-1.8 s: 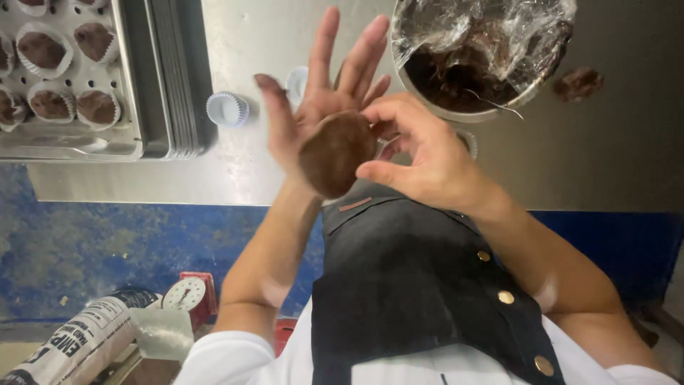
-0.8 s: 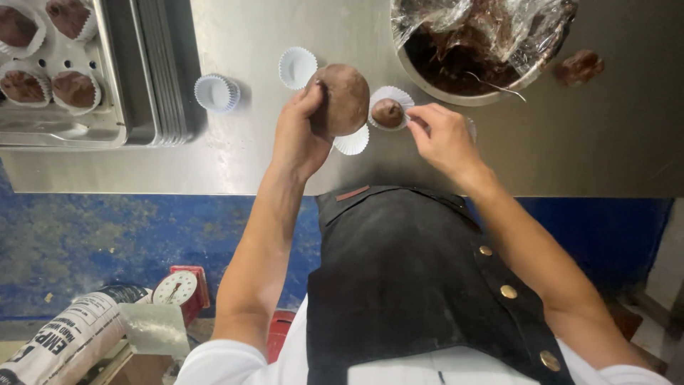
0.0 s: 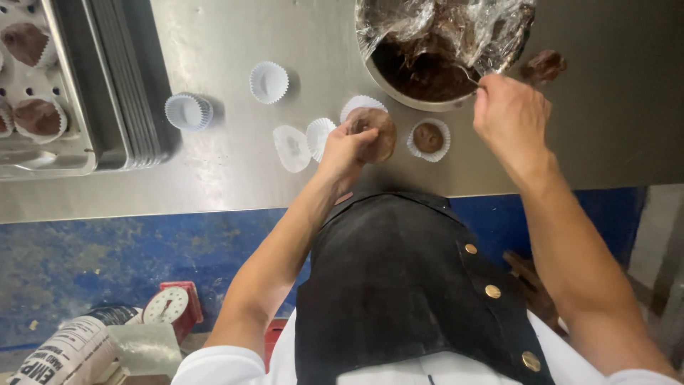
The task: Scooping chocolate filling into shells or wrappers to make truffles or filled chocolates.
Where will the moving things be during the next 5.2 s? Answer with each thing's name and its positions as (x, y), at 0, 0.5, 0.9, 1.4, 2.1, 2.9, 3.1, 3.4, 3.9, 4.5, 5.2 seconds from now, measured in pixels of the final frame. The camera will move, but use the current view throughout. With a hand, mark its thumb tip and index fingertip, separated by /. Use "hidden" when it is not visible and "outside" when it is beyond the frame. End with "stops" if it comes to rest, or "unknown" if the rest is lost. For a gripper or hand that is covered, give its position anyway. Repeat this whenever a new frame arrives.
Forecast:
chocolate dough piece: (372, 134) (380, 112) (368, 119) (376, 112) (395, 102) (361, 119) (361, 116) (369, 122) (372, 134) (380, 134) (390, 85)
metal spoon: (470, 77) (454, 76) (467, 88) (456, 96) (422, 114) (454, 73) (467, 60) (485, 59) (463, 94) (450, 112) (467, 104)
left hand: (374, 131)/(378, 116) (382, 108)/(387, 98) (369, 125)/(376, 105) (378, 118)/(383, 101) (368, 90)/(389, 85) (339, 104)/(359, 100) (337, 103)/(358, 97) (347, 106)/(368, 102) (360, 120)/(375, 114) (369, 117)/(383, 105) (366, 59)/(386, 53)
right hand: (476, 92)/(478, 90) (463, 89)/(466, 98) (481, 98)/(481, 106) (477, 102)/(471, 101) (441, 145)/(438, 120) (461, 85)/(453, 89) (475, 74)/(466, 76) (504, 70)/(493, 72) (475, 108)/(474, 101) (478, 121)/(468, 116) (485, 140)/(486, 125)

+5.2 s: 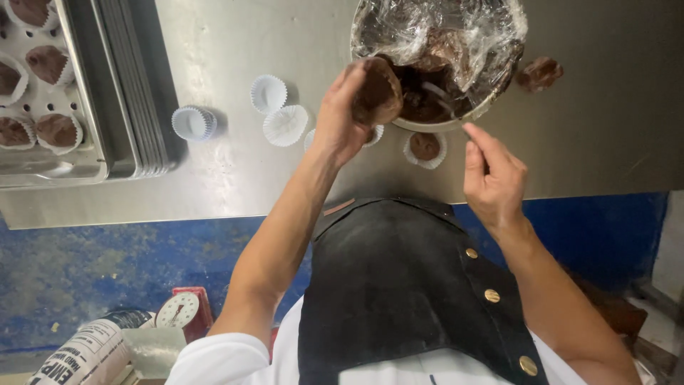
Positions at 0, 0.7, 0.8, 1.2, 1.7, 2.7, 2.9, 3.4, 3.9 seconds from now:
chocolate dough piece: (377, 92) (389, 104) (388, 104) (379, 106) (396, 109) (408, 145) (409, 147) (410, 137) (405, 142)
metal spoon: (449, 108) (422, 111) (420, 115) (456, 107) (463, 107) stops
left hand: (352, 67)/(373, 62) (386, 93)/(392, 73) (385, 95)/(390, 76) (364, 99)/(379, 82) (389, 112)/(398, 84) (412, 141)/(426, 122) (410, 142)/(425, 125) (399, 136)/(413, 107) (397, 130)/(414, 107)
right hand: (470, 143)/(470, 128) (438, 144)/(437, 125) (437, 148)/(435, 129) (462, 125)/(463, 107) (425, 131)/(427, 122) (430, 153)/(432, 143) (420, 156)/(423, 128) (430, 143)/(436, 135) (418, 149)/(420, 136)

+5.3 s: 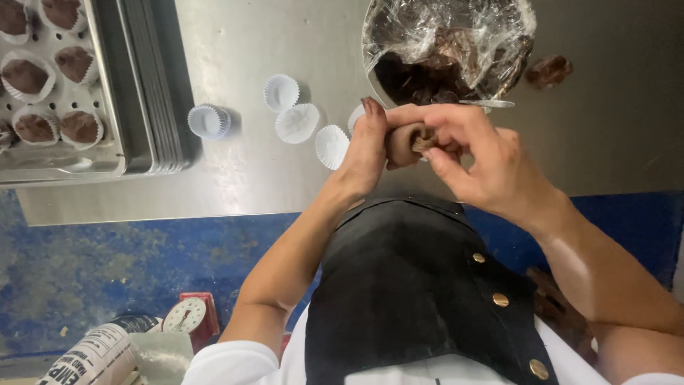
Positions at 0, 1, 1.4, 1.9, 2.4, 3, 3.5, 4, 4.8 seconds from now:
chocolate dough piece: (407, 143) (408, 129) (400, 133) (389, 149) (358, 170) (267, 104) (192, 14) stops
chocolate dough ball: (366, 123) (366, 123) (366, 123) (366, 123) (366, 123) (366, 123) (366, 123) (365, 119) (369, 95)
white paper liner: (357, 118) (357, 118) (357, 118) (357, 118) (357, 118) (357, 118) (357, 118) (362, 116) (310, 102)
white paper liner: (297, 123) (297, 123) (297, 123) (297, 123) (297, 123) (264, 105) (191, 15) stops
left hand: (365, 101)/(442, 114) (367, 78)/(428, 116) (369, 86)/(417, 119) (352, 108)/(404, 130) (316, 141)/(364, 140) (204, 138)/(234, 128) (171, 115)/(209, 108) (244, 93)/(287, 104) (247, 81)/(286, 87)
right hand: (429, 151)/(435, 119) (424, 131)/(429, 123) (416, 140)/(421, 128) (404, 158)/(406, 150) (349, 191)/(340, 149) (259, 117)/(246, 77) (204, 70)/(192, 28) (355, 126)/(372, 100) (372, 104)/(380, 81)

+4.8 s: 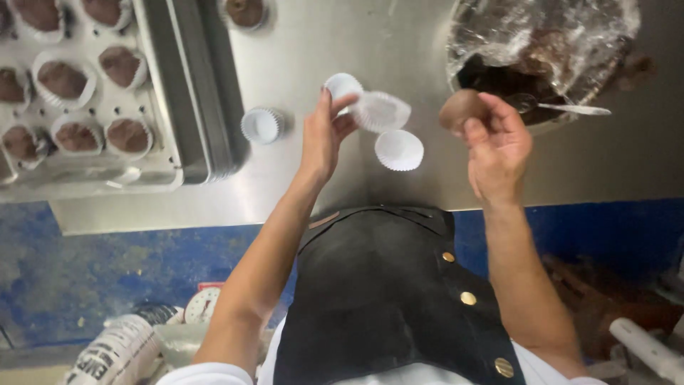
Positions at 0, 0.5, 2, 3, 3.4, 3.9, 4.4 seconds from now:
chocolate dough ball: (463, 111) (351, 148) (330, 98) (309, 103) (278, 3) (286, 0) (286, 0)
white paper liner: (379, 111) (340, 143) (328, 131) (310, 99) (276, 3) (288, 3) (288, 3)
chocolate ball in paper liner: (498, 150) (498, 150) (498, 150) (498, 150) (498, 150) (498, 150) (474, 155)
left hand: (318, 92)/(353, 95) (310, 143)/(331, 145) (335, 178)/(326, 181) (288, 161)/(297, 166) (286, 145)/(300, 151) (376, 147)/(396, 155) (335, 329)/(404, 306)
right hand: (471, 123)/(481, 98) (350, 152)/(351, 134) (327, 87)/(325, 84) (301, 113)/(291, 95) (276, 32)/outside (505, 161)/(529, 150) (465, 148)/(480, 135)

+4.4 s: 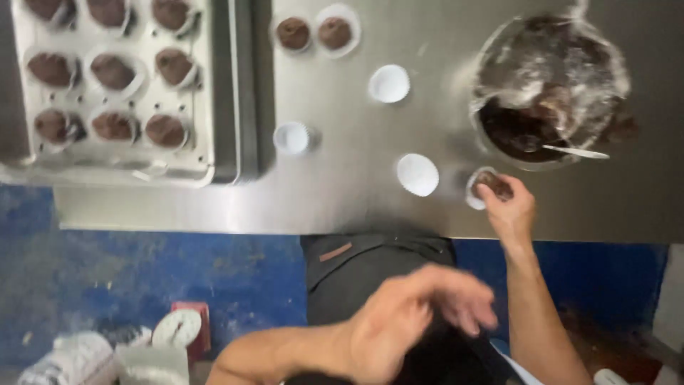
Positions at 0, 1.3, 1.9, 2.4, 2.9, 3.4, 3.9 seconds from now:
metal spoon: (566, 150) (566, 150) (566, 150) (566, 150) (566, 150) (566, 150) (534, 146)
chocolate ball in paper liner: (488, 188) (382, 28) stops
chocolate dough piece: (622, 129) (622, 129) outside (628, 186) (559, 201) (513, 183) (468, 182)
left hand: (421, 309)/(474, 298) (516, 87)/(530, 108) (633, 123)/(647, 121) (668, 129)/(677, 86) (557, 114)/(601, 104) (531, 193)/(522, 201) (465, 170)/(473, 169)
right hand: (482, 181)/(495, 170) (622, 167)/(632, 158) outside (629, 130)/(683, 82) (614, 195)/(625, 159) outside (545, 148)/(559, 146)

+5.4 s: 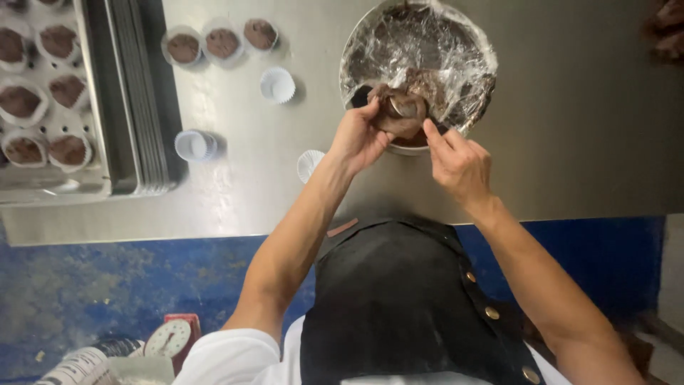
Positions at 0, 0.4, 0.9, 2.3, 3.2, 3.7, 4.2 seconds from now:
metal spoon: (413, 114) (451, 120) (458, 123) (417, 141) hidden hidden hidden
chocolate dough piece: (399, 111) (381, 110) (395, 119) (381, 136) (408, 143) (424, 157) (426, 160)
left hand: (374, 103)/(394, 97) (364, 88)/(383, 87) (373, 98)/(395, 93) (382, 128)/(385, 116) (401, 141)/(413, 120) (423, 157)/(436, 139) (429, 155)/(442, 139)
right hand: (432, 143)/(425, 122) (467, 149)/(463, 131) (475, 149)/(472, 133) (436, 163)/(433, 147) (434, 146)/(439, 145) (444, 163)/(447, 149) (444, 165)/(450, 153)

